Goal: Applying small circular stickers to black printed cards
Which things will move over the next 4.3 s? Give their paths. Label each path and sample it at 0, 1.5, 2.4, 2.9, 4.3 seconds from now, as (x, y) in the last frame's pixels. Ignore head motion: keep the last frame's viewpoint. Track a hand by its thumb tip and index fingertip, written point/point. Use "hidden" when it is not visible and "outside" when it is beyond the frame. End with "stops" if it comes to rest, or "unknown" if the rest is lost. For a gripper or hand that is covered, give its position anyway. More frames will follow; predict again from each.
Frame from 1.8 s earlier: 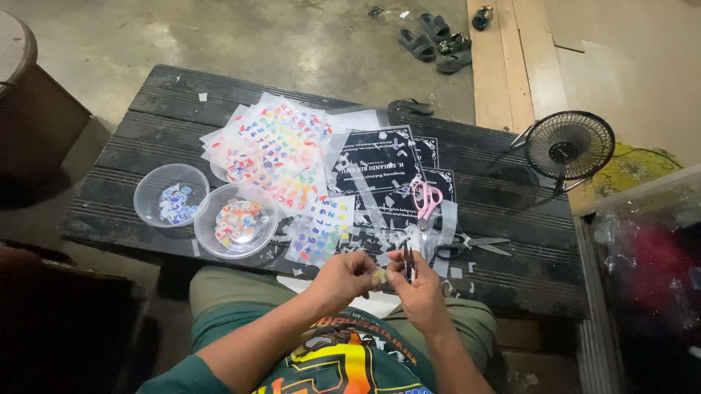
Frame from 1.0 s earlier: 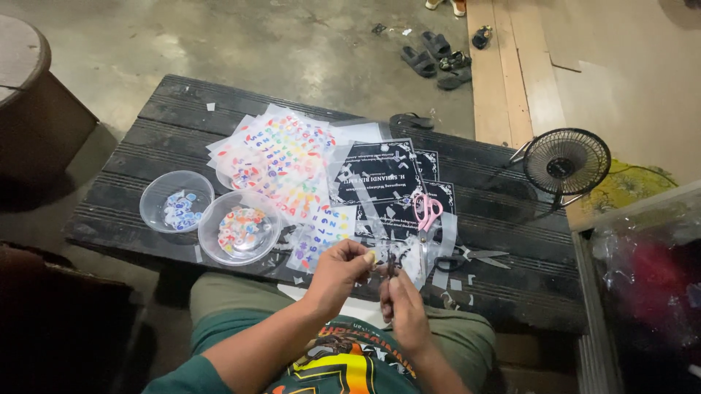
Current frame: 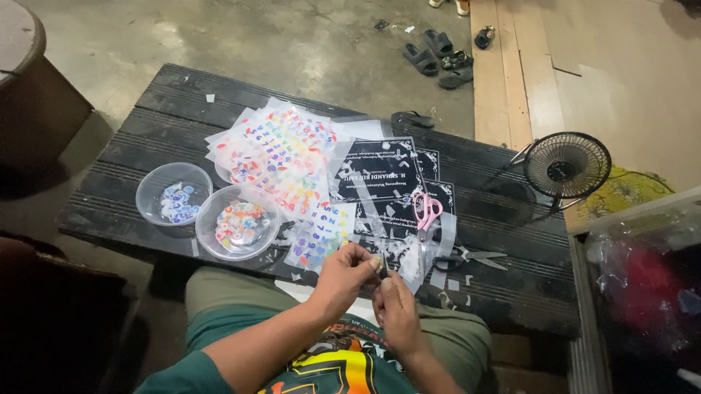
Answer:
left hand: (376, 259)/(371, 266) (381, 263)/(374, 270) (385, 270)/(377, 274) (384, 271)/(378, 274) (376, 271)/(375, 274)

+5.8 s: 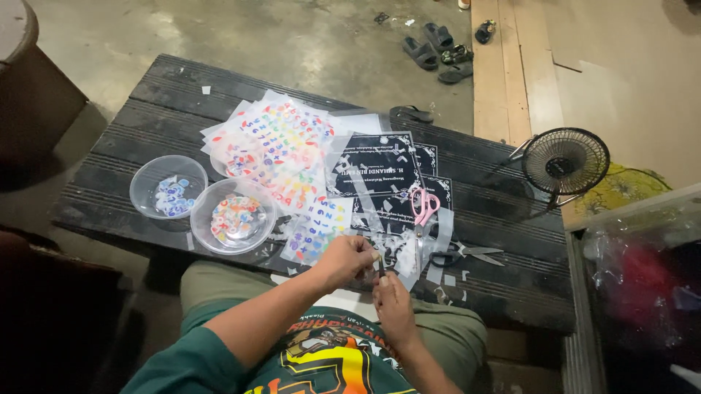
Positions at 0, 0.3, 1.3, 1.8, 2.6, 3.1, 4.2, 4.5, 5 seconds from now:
small dark-handled scissors: (381, 271) (384, 271) (387, 271) (387, 272) (385, 273) (383, 271) (401, 267) (406, 268) (383, 272)
small yellow sticker cutout: (376, 258) (377, 259) (381, 260) (380, 261) (379, 264) (375, 264) (377, 274) (378, 269) (371, 257)
left hand: (377, 253)/(370, 262) (379, 256)/(372, 265) (380, 258)/(375, 267) (381, 258)/(377, 268) (374, 262)/(373, 269) (372, 262)/(366, 265) (372, 270)/(372, 273) (380, 273)/(373, 278) (375, 255)/(368, 264)
right hand: (381, 278)/(373, 289) (385, 277)/(378, 292) (386, 277)/(382, 293) (387, 277)/(383, 293) (385, 280)/(381, 295) (383, 279)/(379, 296) (383, 274)/(384, 265) (386, 272)/(389, 266) (387, 277)/(377, 298)

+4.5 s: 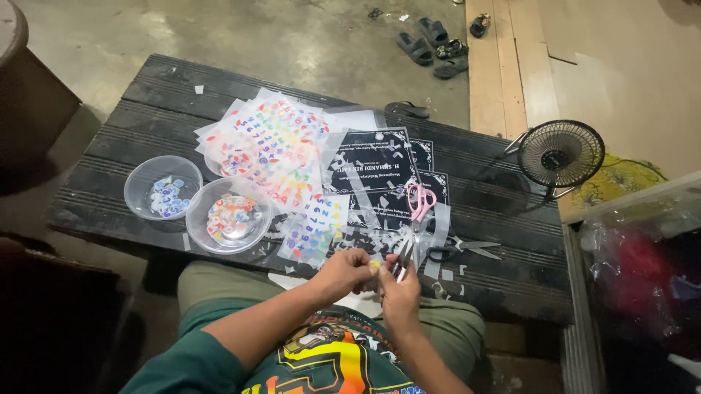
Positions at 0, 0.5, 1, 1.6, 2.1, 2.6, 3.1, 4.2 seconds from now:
small dark-handled scissors: (402, 263) (379, 268) (379, 268) (383, 267) (382, 268) (378, 268) stops
small yellow sticker cutout: (375, 265) (367, 253) (370, 251) (378, 258) (375, 259) (370, 259) (368, 260) (365, 262)
left hand: (376, 269)/(370, 274) (371, 250)/(364, 260) (372, 249)/(368, 258) (377, 256)/(371, 264) (373, 255)/(368, 264) (368, 256)/(361, 261) (365, 255)/(360, 257) (366, 257)/(353, 259)
right hand: (383, 268)/(386, 261) (383, 273)/(373, 294) (382, 272)/(374, 288) (386, 270)/(378, 286) (384, 273)/(377, 289) (380, 274)/(368, 285) stops

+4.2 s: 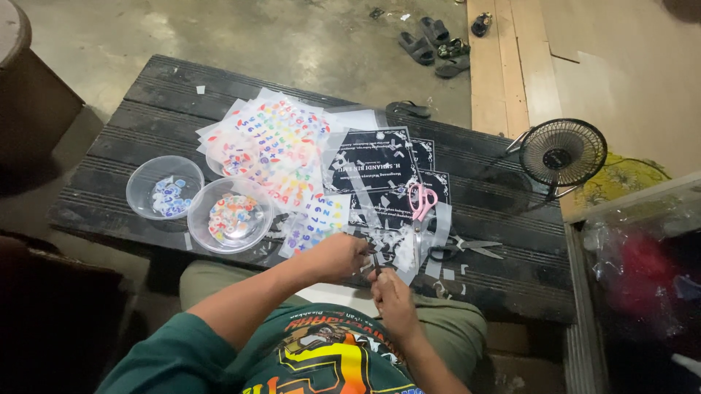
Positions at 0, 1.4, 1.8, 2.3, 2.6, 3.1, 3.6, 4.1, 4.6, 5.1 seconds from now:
small dark-handled scissors: (377, 268) (377, 269) (376, 269) (375, 270) (375, 271) (387, 274) (396, 262) (387, 269) (388, 270) (382, 276)
small yellow sticker cutout: (367, 263) (369, 262) (368, 262) (368, 262) (367, 263) (370, 269) (375, 256) (377, 252) (378, 258) (374, 264)
left hand: (367, 258)/(355, 260) (370, 258)/(360, 261) (368, 260)/(361, 262) (368, 260)/(358, 262) (367, 260)/(358, 262) (367, 272)/(359, 274) (377, 252)/(368, 260) (376, 251)/(372, 260) (379, 257)/(373, 264) (375, 267)/(364, 267)
right hand: (382, 275)/(369, 282) (382, 274)/(368, 284) (381, 275)/(367, 285) (381, 275)/(368, 286) (380, 276)/(369, 288) (372, 272)/(372, 270) (386, 265)/(380, 263) (394, 271)/(379, 289) (395, 273)/(383, 287) (388, 277)/(379, 295)

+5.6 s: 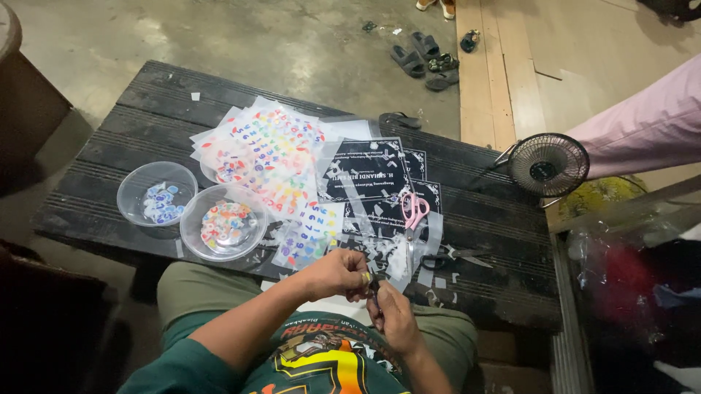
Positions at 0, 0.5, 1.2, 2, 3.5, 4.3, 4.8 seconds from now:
small dark-handled scissors: (373, 287) (375, 288) (375, 287) (377, 283) (396, 284) (398, 284) (387, 285)
small yellow sticker cutout: (367, 277) (368, 277) (369, 276) (372, 274) (237, 227) hidden hidden
left hand: (368, 280)/(362, 281) (367, 282)/(363, 282) (367, 280)/(362, 281) (372, 277)/(367, 279) (235, 233)/(236, 234) (297, 246)/(302, 232) (327, 295)/(333, 263)
right hand: (380, 288)/(375, 309) (381, 289)/(376, 310) (381, 288)/(377, 309) (381, 286)/(378, 306) (387, 285)/(386, 284) (388, 287)/(385, 284) (379, 286)/(377, 285)

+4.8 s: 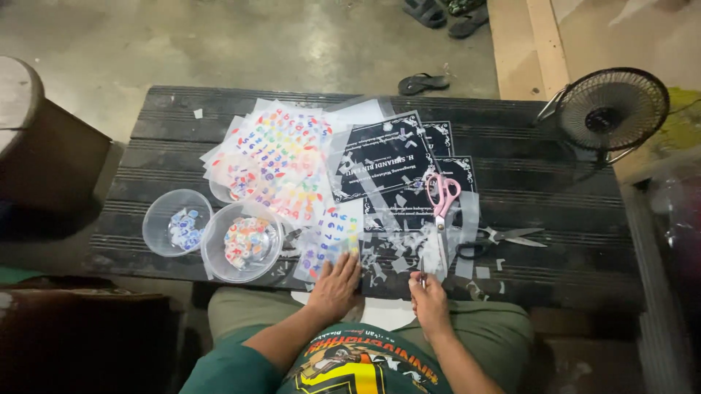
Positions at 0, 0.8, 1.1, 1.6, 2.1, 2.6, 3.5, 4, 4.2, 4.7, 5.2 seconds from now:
small dark-handled scissors: (423, 279) (422, 277) (423, 278) (425, 281) (426, 281) (426, 281) (427, 280) (411, 276) (410, 275) (408, 270) (400, 284)
strip of yellow stickers: (353, 232) (353, 232) (353, 232) (342, 234) (332, 237) (333, 242) (352, 261) (382, 279) (375, 273) (374, 255) (355, 250)
cut sheet of colorful number stickers: (326, 243) (320, 245) (321, 239) (318, 245) (332, 244) (300, 266) stops
left hand: (359, 297)/(361, 263) (357, 275)/(345, 273) (347, 271)/(350, 246) (355, 265)/(358, 251) (340, 237)/(317, 219) (335, 231)/(337, 238) (356, 250)/(358, 249) (385, 273)/(379, 274) (374, 259)/(375, 260) (381, 261)/(375, 267) (374, 256)/(363, 258)
right hand: (413, 281)/(411, 280) (413, 277)/(410, 279) (414, 280)/(411, 280) (416, 285)/(413, 284) (415, 283)/(413, 283) (417, 281)/(415, 284) (413, 283)/(410, 283) (396, 284)/(400, 288) (392, 283)/(395, 287) (391, 271)/(391, 273) (401, 277)/(388, 282)

